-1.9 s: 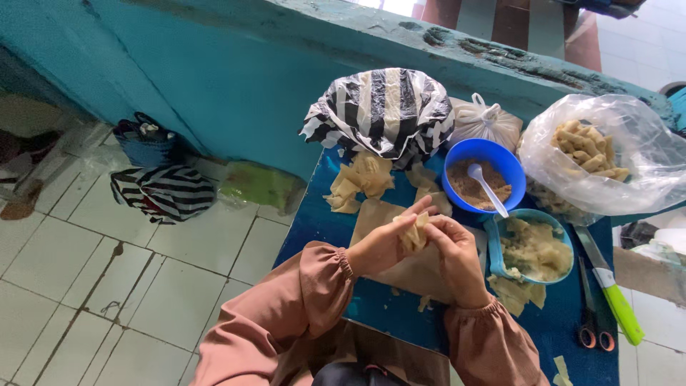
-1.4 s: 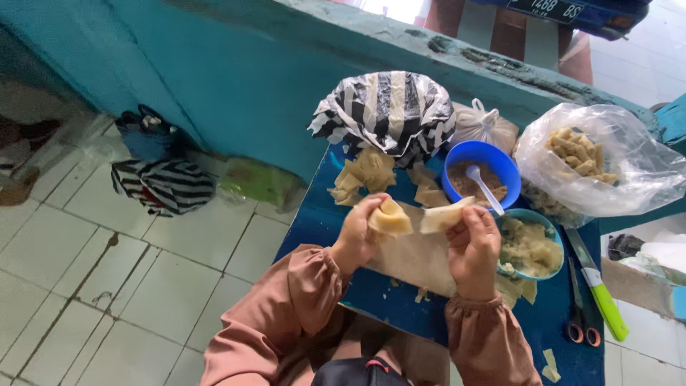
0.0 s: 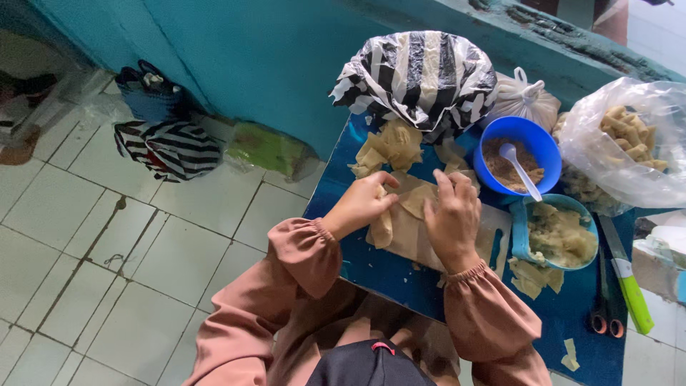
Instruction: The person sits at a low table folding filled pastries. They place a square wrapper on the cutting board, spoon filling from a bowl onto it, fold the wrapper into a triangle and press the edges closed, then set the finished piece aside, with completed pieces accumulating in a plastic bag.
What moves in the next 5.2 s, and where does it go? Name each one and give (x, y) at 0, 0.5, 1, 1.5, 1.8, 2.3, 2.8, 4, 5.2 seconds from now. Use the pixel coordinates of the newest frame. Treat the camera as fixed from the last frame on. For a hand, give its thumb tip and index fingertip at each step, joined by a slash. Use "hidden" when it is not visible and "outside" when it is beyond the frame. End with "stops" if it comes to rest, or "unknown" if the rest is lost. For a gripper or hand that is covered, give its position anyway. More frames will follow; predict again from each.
stack of pale pastry wrappers: (381, 223) (373, 231) (377, 239) (380, 245) (379, 248) (374, 245) (374, 250) (375, 272) (373, 279)
thin pale pastry wrapper: hidden (409, 215) (409, 224) (400, 235) (402, 240) (424, 251) (402, 236) (409, 271) (418, 292)
left hand: (396, 197)/(395, 187) (381, 201)/(386, 195) (387, 216)/(397, 208) (391, 221)/(406, 225) (395, 228)/(410, 232) (400, 244)/(405, 242) (399, 244)/(404, 242) (403, 275)/(401, 270) (401, 287)/(395, 281)
right hand: (427, 200)/(435, 175) (415, 221)/(416, 214) (434, 223)/(426, 216) (419, 239)/(419, 229) (404, 256)/(408, 243) (451, 240)/(445, 239) (411, 262)/(412, 252) (437, 275)/(443, 260) (439, 289)/(445, 255)

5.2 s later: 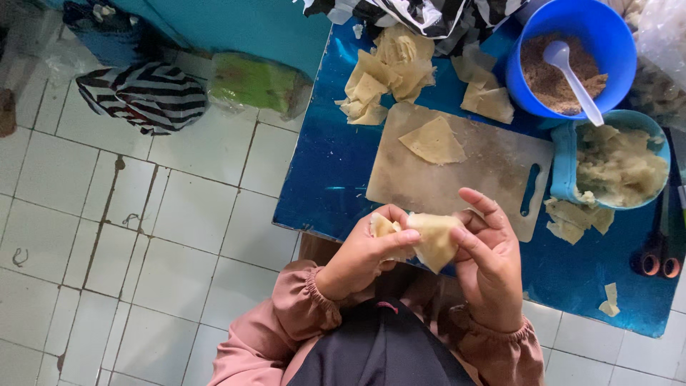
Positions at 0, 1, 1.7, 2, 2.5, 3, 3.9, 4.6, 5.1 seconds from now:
stack of pale pastry wrappers: (382, 227) (388, 240) (402, 249) (393, 236) (408, 140) (381, 183) (377, 181) (371, 179) (393, 210)
thin pale pastry wrapper: (433, 238) (423, 235) (427, 264) (424, 244) (432, 149) stops
thin pale pastry wrapper: hidden hidden hidden hidden hidden (409, 175) (427, 183) (416, 192) (432, 197)
left hand: (413, 234)/(407, 227) (416, 240)/(419, 241) (428, 252)/(432, 229) (422, 235)/(414, 222) (416, 147)/(412, 128) (378, 139)/(414, 131) (403, 179)/(405, 166) (386, 174)/(396, 175) (411, 189)/(420, 191)
right hand: (458, 233)/(464, 193) (433, 249)/(436, 238) (445, 247)/(440, 244) (436, 240)/(434, 229) (448, 142)/(453, 139) (420, 168)/(433, 157) (455, 179)/(450, 170) (448, 187)/(433, 183) (437, 200)/(439, 183)

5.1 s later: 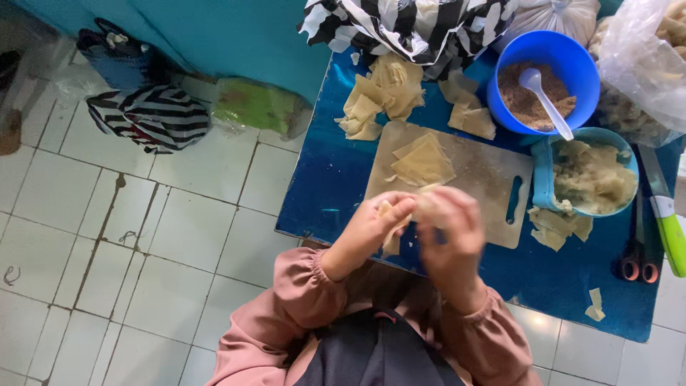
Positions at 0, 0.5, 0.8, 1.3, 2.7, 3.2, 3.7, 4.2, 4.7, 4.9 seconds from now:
stack of pale pastry wrappers: (388, 223) (386, 208) (376, 191) (353, 229) (373, 170) (375, 204) (371, 197) (382, 204) (388, 186) (357, 197)
thin pale pastry wrapper: (424, 208) (421, 217) (423, 177) (422, 165) (422, 165) (422, 165) (422, 165) (422, 165) hidden hidden
thin pale pastry wrapper: hidden (424, 230) (419, 247) (415, 241) (415, 177) (412, 176) (412, 176) (412, 176) hidden hidden
thin pale pastry wrapper: hidden hidden hidden hidden hidden (418, 191) (436, 187) (415, 213) (412, 188) (409, 186)
left hand: (405, 203)/(414, 205) (412, 197)/(416, 210) (404, 190)/(403, 187) (383, 224)/(394, 214) (377, 139)/(395, 137) (381, 170)/(408, 157) (397, 190)/(406, 186) (407, 203)/(414, 196) (401, 180)/(396, 174) (355, 159)/(380, 151)
right hand: (430, 212)/(431, 196) (451, 193)/(426, 198) (446, 200)/(441, 194) (426, 252)/(428, 247) (438, 170)/(440, 167) (433, 190)/(423, 188) (436, 193)/(443, 186) (441, 201)/(428, 192) (430, 181)/(435, 176) (428, 181)/(430, 177)

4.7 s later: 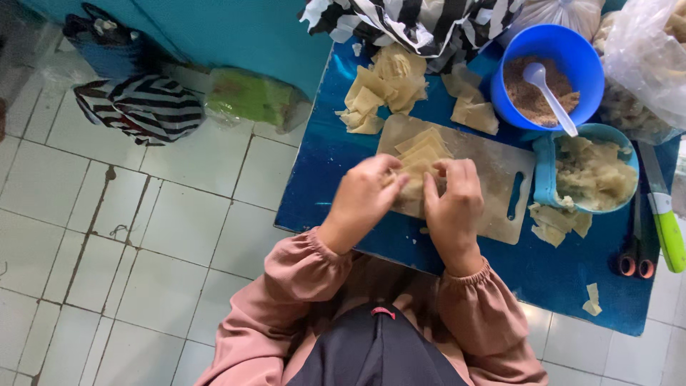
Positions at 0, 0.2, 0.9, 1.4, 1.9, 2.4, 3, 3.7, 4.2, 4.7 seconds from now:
stack of pale pastry wrappers: (388, 180) (356, 192) (401, 193) (387, 182) (374, 189) (366, 186) (384, 207) (381, 221) (386, 191) (340, 199)
translucent torn pastry wrapper: hidden hidden hidden hidden (404, 180) (493, 169) (513, 159) stops
thin pale pastry wrapper: hidden hidden hidden hidden hidden hidden (422, 211) (409, 227) (411, 192) (409, 194)
left hand: (401, 175)/(396, 168) (355, 153)/(380, 145) (372, 182)/(390, 150) (373, 202)/(392, 161) (364, 185)/(382, 160) (350, 182)/(365, 153) (373, 202)/(385, 175) (399, 223)/(407, 214) (401, 192)/(386, 188) (344, 185)/(350, 186)
right hand: (430, 175)/(435, 171) (429, 176)/(431, 171) (419, 187)/(413, 190) (393, 197)/(395, 188) (423, 183)/(413, 179) (509, 178)/(508, 173) (442, 206)/(444, 202) (445, 220)/(423, 211) (425, 188)/(427, 182) (479, 175)/(486, 171)

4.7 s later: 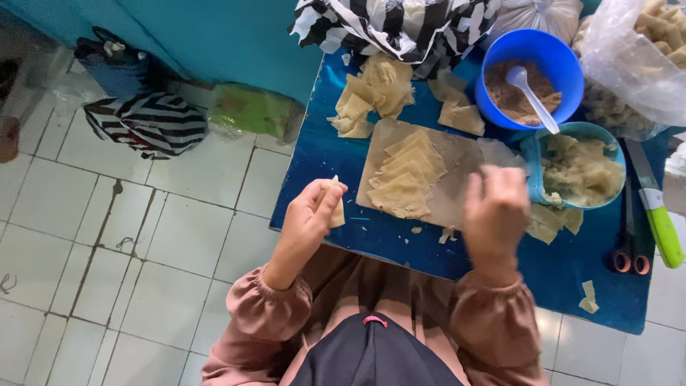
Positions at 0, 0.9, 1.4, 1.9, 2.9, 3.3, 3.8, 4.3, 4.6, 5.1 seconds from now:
stack of pale pastry wrappers: (336, 205) (411, 231) (441, 234) (452, 247) (433, 280) (412, 287) (408, 300) (392, 277) (376, 272) (390, 262)
translucent torn pastry wrapper: (499, 158) (470, 225) (486, 236) (546, 234) (546, 234) (546, 234) (546, 234) (546, 234) (546, 234) hidden
thin pale pastry wrapper: hidden hidden hidden hidden hidden hidden hidden (414, 279) (507, 274) (538, 243)
left hand: (339, 190)/(346, 192) (394, 215)/(427, 203) (424, 228)/(437, 206) (424, 229)/(447, 223) (420, 275)/(432, 260) (398, 283)/(396, 275) (401, 285)/(403, 271) (367, 258)/(371, 252) (350, 251)/(358, 245) (391, 244)/(378, 238)
right hand: (472, 177)/(478, 173) (482, 230)/(475, 221) (515, 241)/(527, 232) (528, 244)/(548, 216) (446, 265)/(447, 256) (430, 285)/(446, 273) (421, 281)/(416, 275) (437, 267)/(426, 257) (528, 276)/(519, 266) (440, 254)/(432, 242)

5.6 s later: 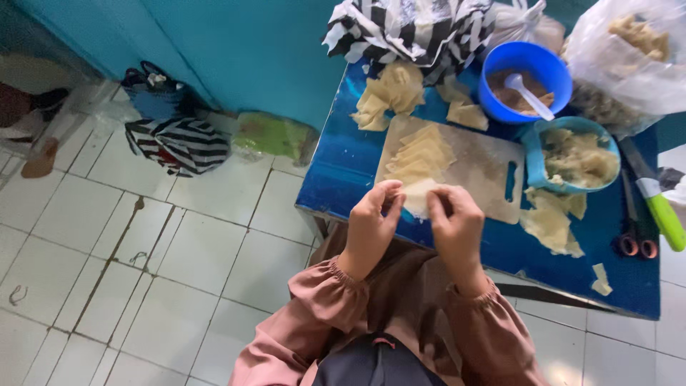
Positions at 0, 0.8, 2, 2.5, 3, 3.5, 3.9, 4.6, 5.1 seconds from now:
small dab of pale paste: (556, 179) (556, 179) (551, 175) (533, 196) (512, 175) (448, 152) (441, 152) (441, 154) (447, 134)
left hand: (403, 197)/(396, 181) (383, 210)/(390, 199) (394, 210)/(394, 198) (398, 209)/(398, 197) (404, 213)/(405, 197) (414, 217)/(414, 190) (415, 211)/(415, 180) (415, 190)/(419, 157) (416, 191)/(421, 159)
right hand: (432, 195)/(433, 191) (548, 218)/(579, 208) (554, 192)/(549, 187) (541, 215)/(547, 211) (527, 219)/(521, 203) (476, 213)/(440, 183) (472, 210)/(428, 185) (469, 203)/(439, 172) (461, 195)/(436, 163)

